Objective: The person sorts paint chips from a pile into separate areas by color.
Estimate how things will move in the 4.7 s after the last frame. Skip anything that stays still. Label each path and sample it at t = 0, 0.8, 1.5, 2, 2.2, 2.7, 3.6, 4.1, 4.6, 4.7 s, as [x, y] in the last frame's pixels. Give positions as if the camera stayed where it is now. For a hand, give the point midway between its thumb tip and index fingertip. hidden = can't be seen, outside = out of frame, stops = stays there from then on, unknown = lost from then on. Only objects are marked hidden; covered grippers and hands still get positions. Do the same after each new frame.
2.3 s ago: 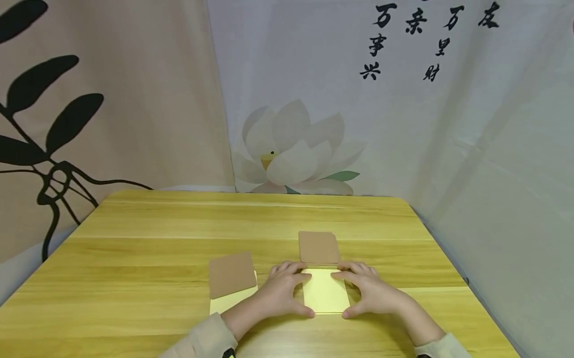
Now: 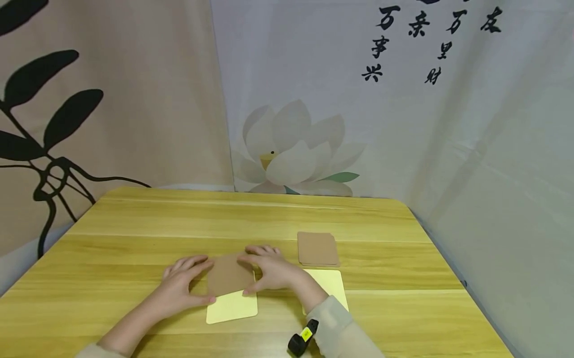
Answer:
brown paint chip: [231, 274] [231, 276] [248, 276] [273, 270] [282, 267] [299, 259] [316, 249] stops
left hand: [210, 280] [213, 281] [231, 281] [256, 273] [265, 270] [284, 261] [301, 250] stops
right hand: [234, 275] [234, 276] [251, 277] [276, 271] [285, 268] [303, 261] [318, 251] stops

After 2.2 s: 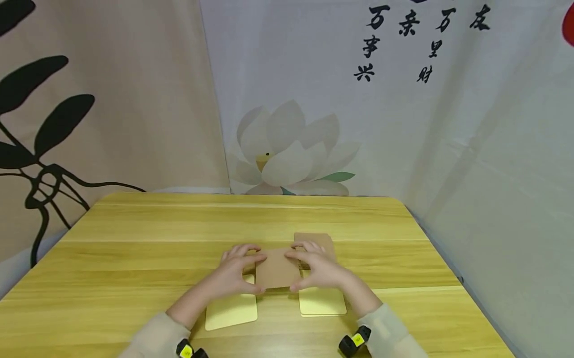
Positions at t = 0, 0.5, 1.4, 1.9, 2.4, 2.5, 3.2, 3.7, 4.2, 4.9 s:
brown paint chip: [278, 268] [296, 260] [312, 249] stops
left hand: [261, 272] [280, 263] [298, 251] [299, 250] [299, 250] [298, 249] [291, 253] [268, 259] [249, 269] [225, 283]
right hand: [281, 270] [299, 262] [314, 251] [315, 250] [316, 250] [316, 249] [310, 252] [301, 261] [286, 272] [259, 284]

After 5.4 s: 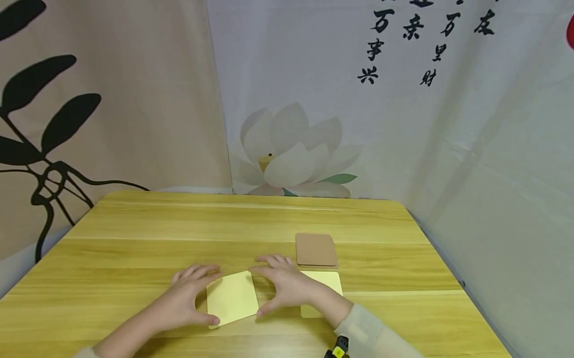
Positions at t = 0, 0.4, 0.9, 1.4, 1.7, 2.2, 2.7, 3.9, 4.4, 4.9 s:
yellow paint chip: [231, 298] [231, 299] [231, 299] [231, 299] [235, 297] [252, 289] [280, 285] [321, 293] stops
left hand: [218, 296] [212, 302] [214, 305] [215, 305] [220, 302] [237, 293] [264, 289] [306, 296] stops
right hand: [247, 292] [241, 293] [240, 295] [240, 296] [243, 294] [260, 287] [288, 285] [328, 294] stops

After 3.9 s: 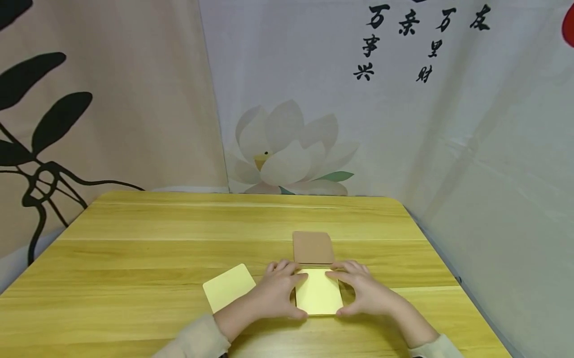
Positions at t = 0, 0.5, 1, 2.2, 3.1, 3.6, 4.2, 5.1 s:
left hand: [303, 295] [304, 296] [302, 297] [240, 296] [219, 303] stops
right hand: [325, 292] [325, 293] [325, 293] [281, 289] [249, 290] [239, 288] stops

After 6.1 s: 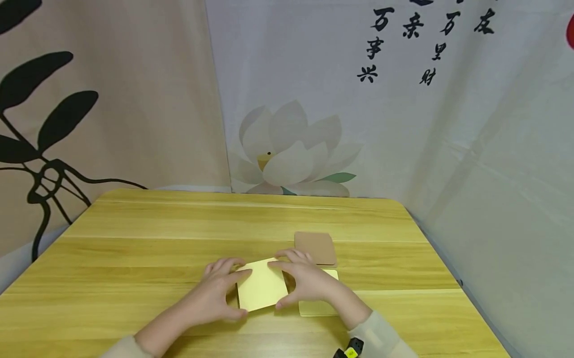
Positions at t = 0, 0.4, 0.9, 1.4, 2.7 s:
yellow paint chip: [262, 284] [276, 283] [295, 284] [313, 287] [320, 292]
left hand: [245, 291] [259, 289] [279, 289] [296, 291] [303, 296]
right hand: [266, 284] [280, 284] [299, 285] [316, 288] [323, 293]

